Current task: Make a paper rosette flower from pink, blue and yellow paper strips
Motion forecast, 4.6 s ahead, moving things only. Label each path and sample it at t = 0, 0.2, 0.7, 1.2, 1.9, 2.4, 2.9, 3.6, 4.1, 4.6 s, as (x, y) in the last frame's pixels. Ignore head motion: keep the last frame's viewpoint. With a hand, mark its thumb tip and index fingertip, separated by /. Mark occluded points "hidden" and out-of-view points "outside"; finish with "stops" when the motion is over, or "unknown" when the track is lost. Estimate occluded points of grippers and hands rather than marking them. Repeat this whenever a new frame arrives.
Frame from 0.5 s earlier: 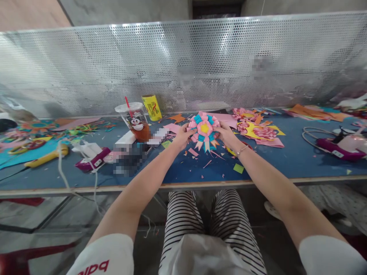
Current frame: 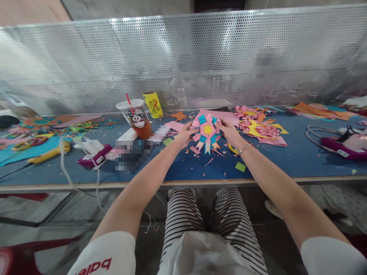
pink, blue and yellow paper rosette: (207, 131) (209, 133) (208, 135) (208, 135) (201, 130) (198, 129) (200, 131) (206, 134) (209, 131) (211, 129)
left hand: (201, 131)/(200, 124) (203, 133)/(201, 126) (205, 133)/(203, 128) (203, 133)/(201, 127) (195, 129)/(193, 125) (194, 127)/(191, 125) (192, 127)/(192, 123) (201, 132)/(199, 129) (200, 130)/(197, 126) (198, 133)/(196, 128)

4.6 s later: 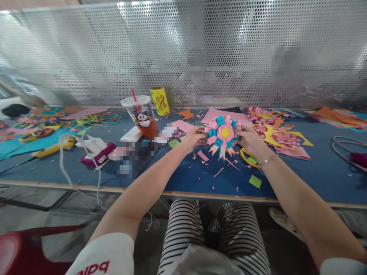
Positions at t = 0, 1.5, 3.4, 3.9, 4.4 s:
pink, blue and yellow paper rosette: (224, 134) (215, 141) (216, 154) stops
yellow hot glue gun: hidden (317, 132) (320, 124) (324, 111) (319, 113)
left hand: (208, 138)/(206, 131) (200, 134)/(200, 131) (192, 139)/(195, 133) (204, 140)/(205, 142) (210, 148)/(211, 138)
right hand: (233, 133)/(234, 131) (222, 137)/(225, 138) (322, 134)/(331, 126) (319, 125)/(331, 115) (316, 125)/(327, 116)

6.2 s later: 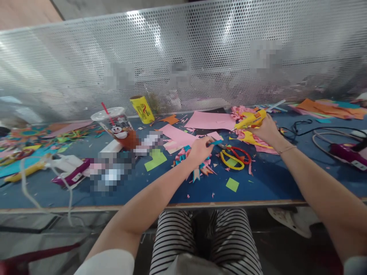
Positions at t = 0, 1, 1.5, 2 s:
yellow hot glue gun: (252, 121) (248, 127) (245, 128) hidden
right hand: (246, 128)/(250, 117) (246, 134)/(250, 131) (241, 134)/(244, 128) unknown

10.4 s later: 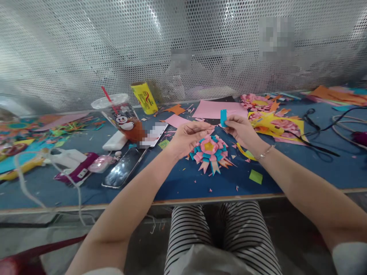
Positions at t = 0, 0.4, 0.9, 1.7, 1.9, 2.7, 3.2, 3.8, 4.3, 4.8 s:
small blue paper strip: (224, 118) (223, 118) (223, 118) (222, 118) (222, 119) (219, 123) (213, 128) (207, 130) (211, 131) (212, 132)
left hand: (209, 135)/(208, 127) (212, 144)/(206, 130) (211, 147)/(205, 135) (214, 146)/(206, 137) (212, 145)/(205, 136) (215, 147)/(214, 140) (211, 134)/(206, 135) (210, 132)/(204, 134) (212, 135)/(211, 135) (212, 136)/(212, 137)
right hand: (224, 123)/(227, 124) (223, 123)/(227, 123) (223, 124)/(227, 124) (223, 124)/(227, 123) (223, 124)/(227, 124) (220, 128)/(223, 127) (214, 132)/(218, 131) (214, 137)/(213, 132) (213, 134)/(216, 134) (214, 133)/(218, 133)

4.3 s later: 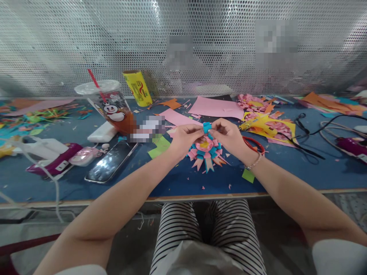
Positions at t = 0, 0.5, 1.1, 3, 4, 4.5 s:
small blue paper strip: (207, 128) (208, 129) (208, 129) (210, 128) (202, 123) (200, 123)
left hand: (208, 132)/(207, 132) (208, 133)/(208, 134) (206, 134)/(207, 134) (209, 134)/(205, 133) (204, 129)/(198, 129) (203, 128)/(197, 128)

